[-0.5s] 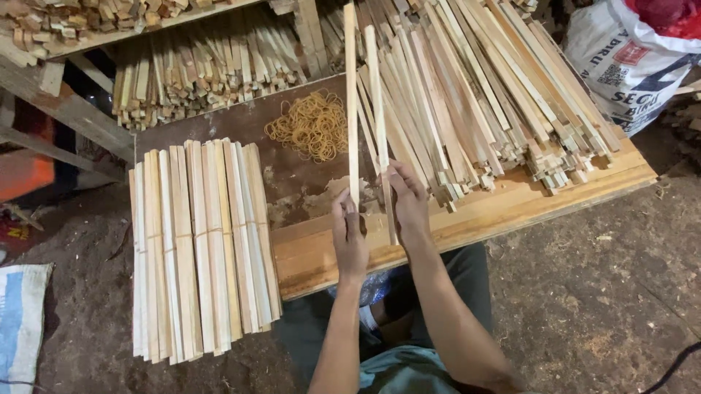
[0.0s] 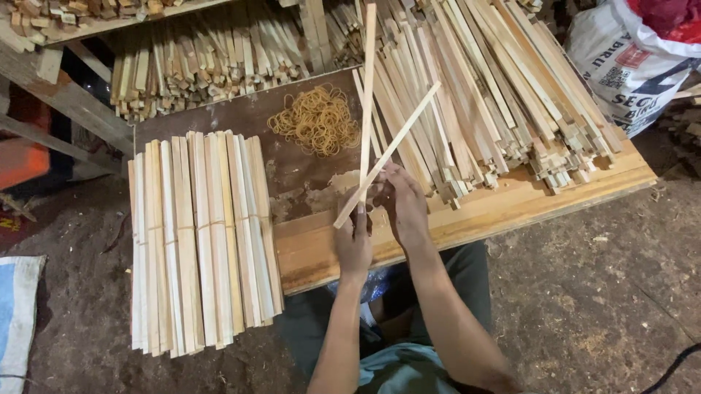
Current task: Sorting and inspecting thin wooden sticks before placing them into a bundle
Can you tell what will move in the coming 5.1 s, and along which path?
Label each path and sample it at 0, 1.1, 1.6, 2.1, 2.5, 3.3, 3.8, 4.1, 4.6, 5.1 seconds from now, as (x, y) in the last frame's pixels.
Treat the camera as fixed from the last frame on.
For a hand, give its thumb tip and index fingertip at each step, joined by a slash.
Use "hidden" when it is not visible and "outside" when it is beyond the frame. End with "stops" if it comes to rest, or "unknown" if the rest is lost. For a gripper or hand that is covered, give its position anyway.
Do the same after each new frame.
thin tan wooden stick: (367, 115) (328, 102) (323, 112) (324, 112) (321, 113) (355, 111) (393, 111) (365, 110) (353, 105) (366, 113)
thin pale cream wooden stick: (388, 154) (382, 110) (372, 132) (386, 130) (396, 153) (438, 131) (437, 122) (444, 147) (406, 136) (397, 128)
left hand: (358, 204)/(364, 190) (364, 212)/(360, 193) (357, 209)/(351, 190) (358, 209)/(350, 189) (354, 209)/(349, 190) (362, 212)/(363, 197) (366, 214)/(372, 209) (359, 212)/(362, 204) (349, 211)/(354, 200) (367, 210)/(374, 202)
right hand: (387, 171)/(380, 168) (388, 170)/(391, 156) (387, 174)/(388, 153) (397, 170)/(398, 149) (409, 165)/(396, 147) (431, 144)/(415, 139) (430, 134)/(413, 131) (435, 151)/(422, 128) (413, 163)/(414, 136) (394, 160)/(406, 128)

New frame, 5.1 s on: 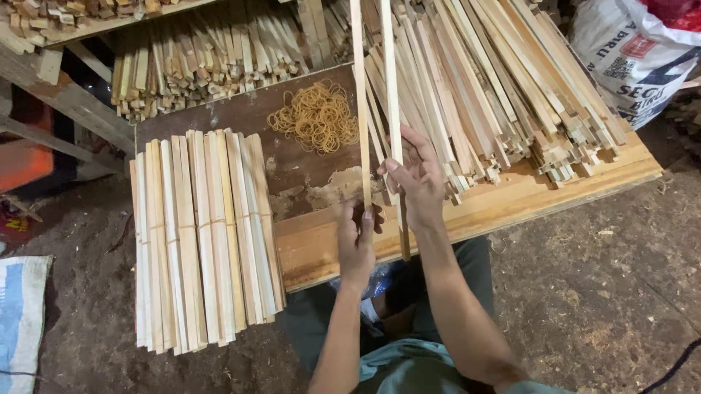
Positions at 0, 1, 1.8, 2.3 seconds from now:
thin tan wooden stick: (363, 112) (393, 118) (353, 129) (295, 166)
thin pale cream wooden stick: (394, 126) (404, 126) (363, 128) (304, 165)
left hand: (367, 209)/(373, 201) (388, 223)/(394, 208) (377, 215)/(383, 206) (321, 209)/(324, 205)
right hand: (391, 158)/(403, 126) (396, 144)/(409, 121) (354, 162)/(369, 138) (333, 137)/(333, 132)

